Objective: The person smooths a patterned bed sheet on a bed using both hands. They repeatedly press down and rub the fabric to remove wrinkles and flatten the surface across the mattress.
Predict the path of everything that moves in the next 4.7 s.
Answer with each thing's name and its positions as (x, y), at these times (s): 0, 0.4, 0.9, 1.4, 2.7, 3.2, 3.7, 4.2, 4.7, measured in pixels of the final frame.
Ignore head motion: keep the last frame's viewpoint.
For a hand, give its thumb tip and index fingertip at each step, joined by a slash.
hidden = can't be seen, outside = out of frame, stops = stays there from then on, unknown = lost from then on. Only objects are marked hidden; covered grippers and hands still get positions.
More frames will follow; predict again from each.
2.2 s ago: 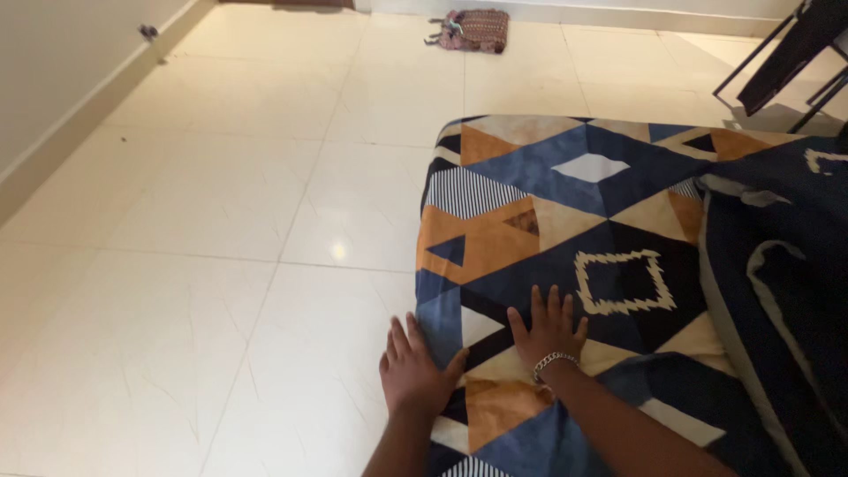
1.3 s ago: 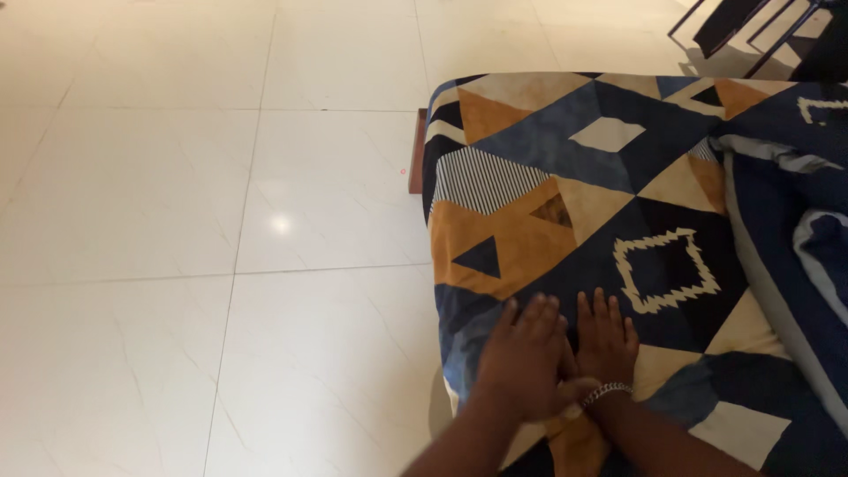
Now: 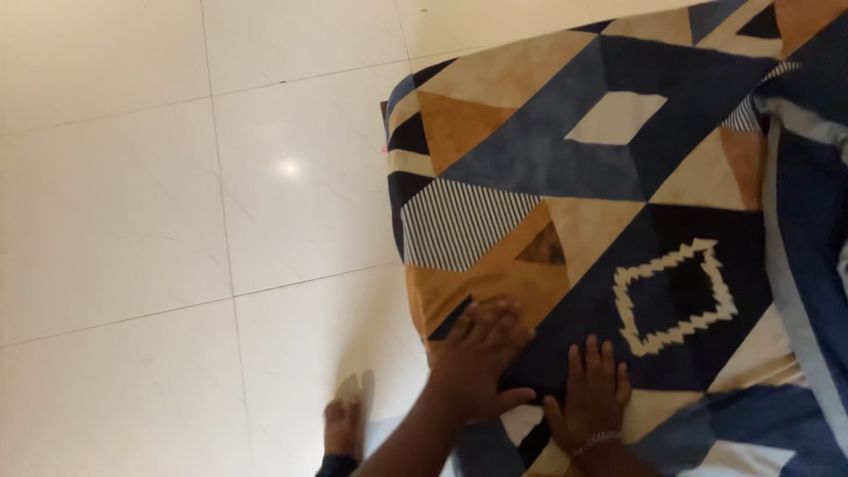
left hand: (543, 394)/(528, 325) (475, 252)/(441, 203) (490, 199)/(470, 142) (482, 199)/(457, 132) (479, 192)/(457, 132) (477, 175)/(453, 124) (470, 170)/(454, 124) stops
right hand: (547, 393)/(577, 349) (577, 418)/(611, 372) (628, 322)/(690, 313) (582, 177)/(639, 157) (626, 75)/(723, 62) (621, 74)/(700, 54) (501, 76)/(544, 21) (554, 64)/(612, 29) (591, 105)/(643, 62)

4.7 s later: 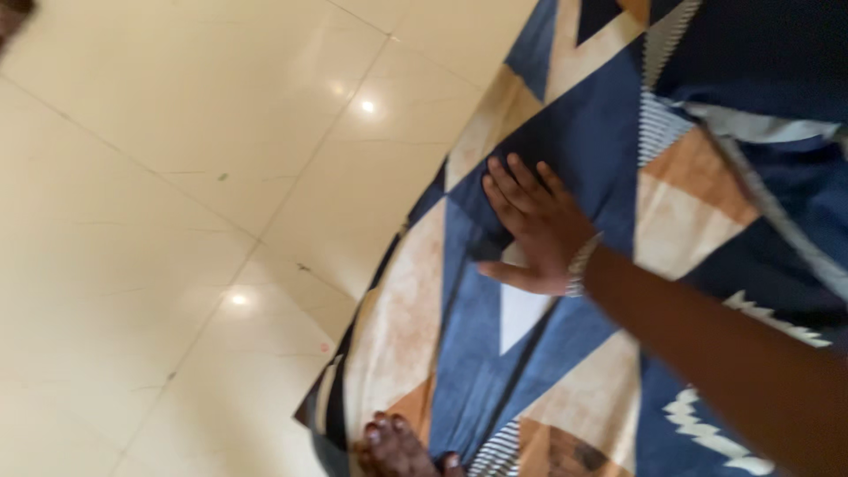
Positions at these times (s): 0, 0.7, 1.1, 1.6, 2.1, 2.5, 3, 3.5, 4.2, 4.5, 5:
left hand: (446, 450)/(393, 417) (459, 453)/(402, 423) (468, 465)/(396, 436) (461, 302)/(399, 248) (455, 304)/(401, 252) (462, 304)/(408, 251) (471, 306)/(416, 251) stops
right hand: (486, 266)/(496, 183) (507, 175)/(550, 106) (494, 248)/(526, 188) (498, 329)/(517, 263) (482, 310)/(502, 226) (465, 283)/(491, 196) (496, 215)/(538, 144) (477, 229)/(520, 145) (443, 318)/(458, 226) (481, 258)/(516, 181) (466, 344)/(500, 251)

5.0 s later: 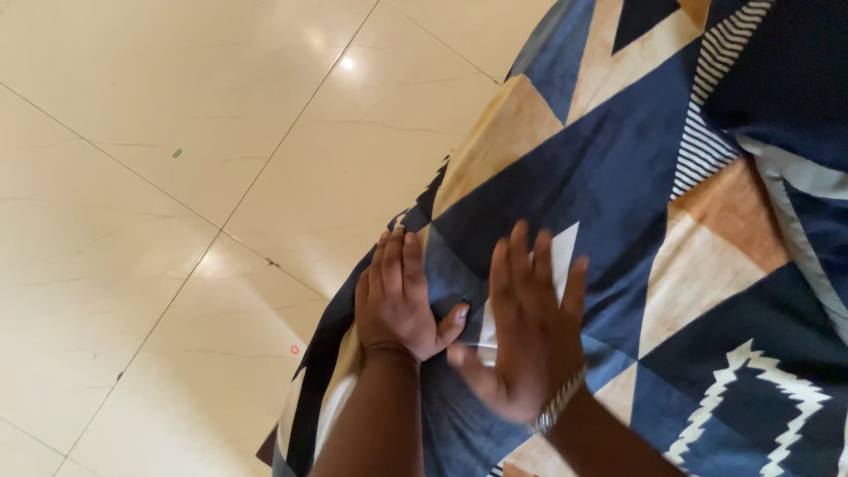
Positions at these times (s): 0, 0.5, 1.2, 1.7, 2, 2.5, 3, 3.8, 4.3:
left hand: (465, 301)/(409, 236) (469, 309)/(417, 239) (477, 310)/(419, 243) (472, 314)/(417, 249) (472, 313)/(422, 249) (463, 309)/(418, 246) (484, 318)/(429, 249) (470, 313)/(416, 248) (481, 321)/(426, 264)
right hand: (447, 353)/(500, 252) (467, 368)/(446, 294) (466, 351)/(443, 271) (460, 382)/(454, 284) (386, 274)/(405, 191) (415, 293)/(427, 215) (414, 279)/(436, 221) (500, 238)/(574, 201) (516, 238)/(591, 220)

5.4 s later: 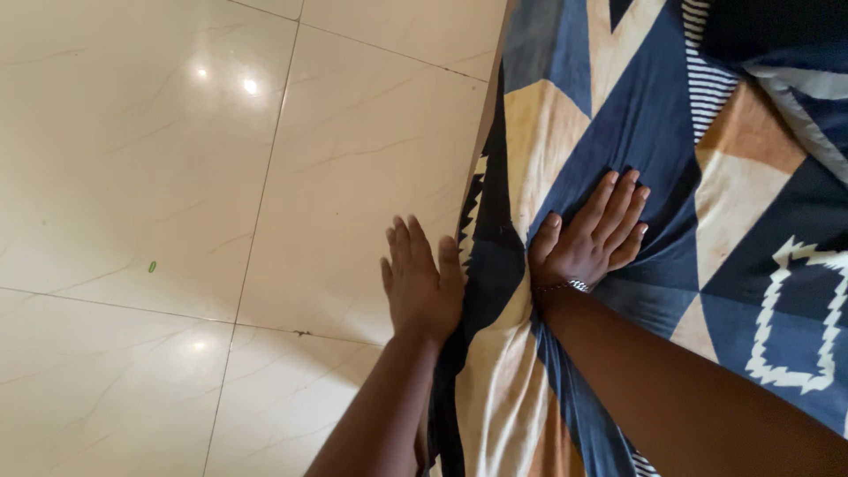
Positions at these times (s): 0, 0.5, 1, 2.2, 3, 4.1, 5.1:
left hand: (450, 237)/(407, 214) (513, 253)/(471, 211) (534, 226)/(495, 182) (554, 216)/(517, 172) (572, 211)/(513, 160) (476, 247)/(434, 212) (502, 288)/(541, 215)
right hand: (563, 208)/(619, 173) (564, 217)/(619, 183) (563, 220)/(620, 189) (566, 218)/(628, 201) (576, 222)/(624, 198) (562, 231)/(616, 202) (544, 223)/(593, 194)

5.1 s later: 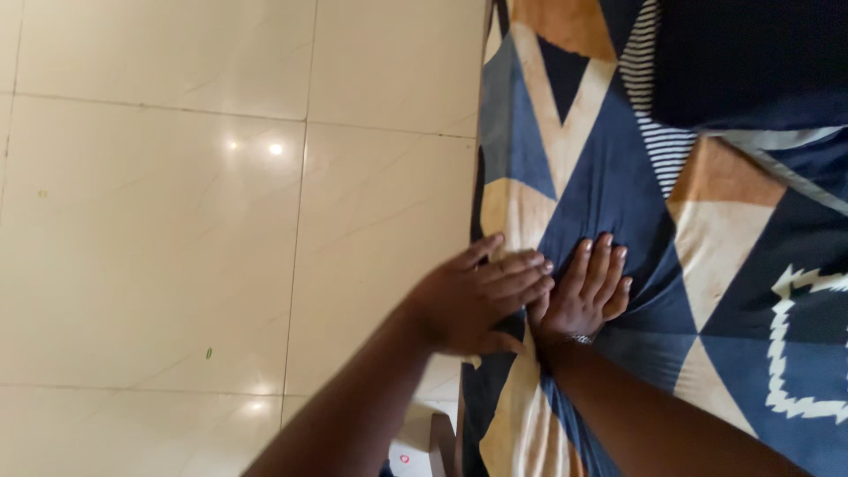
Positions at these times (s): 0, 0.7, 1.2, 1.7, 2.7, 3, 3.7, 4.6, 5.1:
left hand: (524, 354)/(547, 277) (518, 265)/(556, 183) (577, 225)/(609, 134) (552, 164)/(578, 89) outside (580, 71)/(590, 7) (538, 97)/(559, 61) (497, 115)/(538, 58) (494, 112)/(543, 66)
right hand: (550, 278)/(590, 242) (525, 289)/(568, 256) (515, 303)/(558, 270) (514, 296)/(553, 268) (501, 320)/(523, 302) (493, 319)/(515, 301) (457, 286)/(488, 255) (441, 268)/(484, 233) (435, 276)/(519, 292)

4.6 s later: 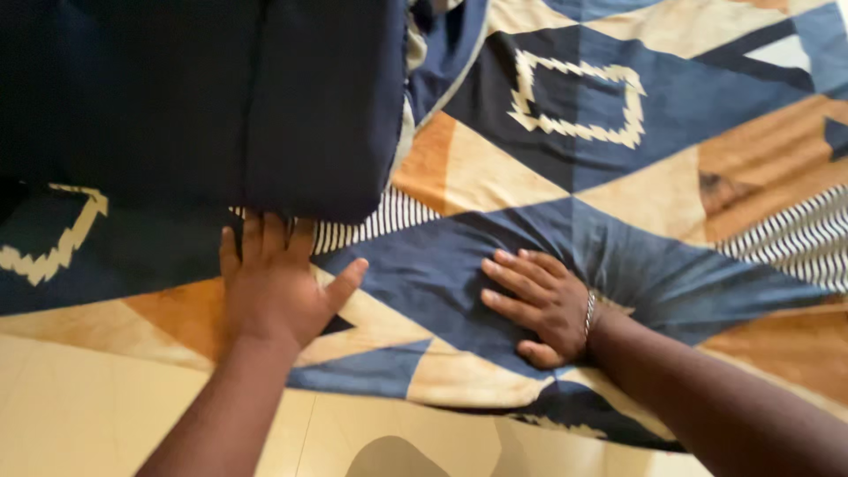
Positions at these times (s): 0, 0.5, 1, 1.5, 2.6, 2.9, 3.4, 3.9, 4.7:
geometric patterned bed sheet: (517, 225) (517, 225) (517, 225) (517, 225) (517, 225) (517, 225) (517, 225) (517, 225) (523, 170)
left hand: (361, 263)/(305, 212) (353, 264)/(312, 207) (409, 233)/(376, 235) (490, 252)/(452, 192) (461, 249)/(447, 232) (522, 384)/(501, 397) (613, 396)/(617, 383) (615, 364)/(614, 360) (588, 366)/(584, 361)
right hand: (515, 342)/(482, 291) (521, 349)/(544, 264) (613, 271)/(640, 240) (592, 276)/(643, 235) (583, 329)/(623, 294) (709, 386)/(756, 382) (779, 369)/(777, 369) (744, 365)/(747, 363) (706, 373)/(703, 376)

